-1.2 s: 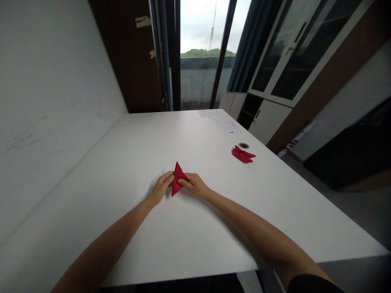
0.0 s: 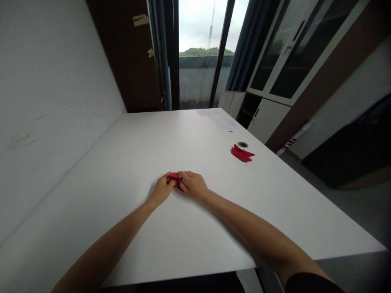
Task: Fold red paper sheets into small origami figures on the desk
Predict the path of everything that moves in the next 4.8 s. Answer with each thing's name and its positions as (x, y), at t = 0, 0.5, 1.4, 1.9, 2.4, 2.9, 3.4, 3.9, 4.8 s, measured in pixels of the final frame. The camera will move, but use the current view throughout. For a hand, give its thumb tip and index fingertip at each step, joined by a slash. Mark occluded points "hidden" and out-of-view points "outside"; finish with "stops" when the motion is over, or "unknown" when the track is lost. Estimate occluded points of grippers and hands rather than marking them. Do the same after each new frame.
left hand: (175, 181)/(178, 178) (174, 181)/(177, 173) (173, 180)/(176, 170) (174, 178)/(174, 171) (174, 176)/(174, 175) (174, 176)/(176, 174) (177, 180)/(180, 180) (175, 177)/(176, 177) (175, 178)/(175, 182)
right hand: (179, 182)/(177, 176) (179, 181)/(177, 179) (184, 175)/(179, 174) (185, 176)/(183, 174) (184, 174)/(183, 176) (183, 175)/(181, 171) (182, 176)/(179, 171) (180, 179)/(180, 180) (185, 170)/(185, 176)

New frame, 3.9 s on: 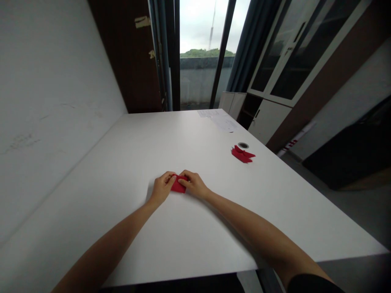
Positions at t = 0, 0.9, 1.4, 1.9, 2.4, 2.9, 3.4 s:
red folded origami paper: (178, 184) (182, 182) (181, 174) (181, 173) (178, 170) (178, 179) (180, 177)
right hand: (180, 180)/(180, 180) (186, 171)/(185, 177) (182, 177)/(183, 178) (181, 179)/(183, 183) (183, 175)/(183, 177) (181, 177)/(181, 180) (181, 176)/(188, 176)

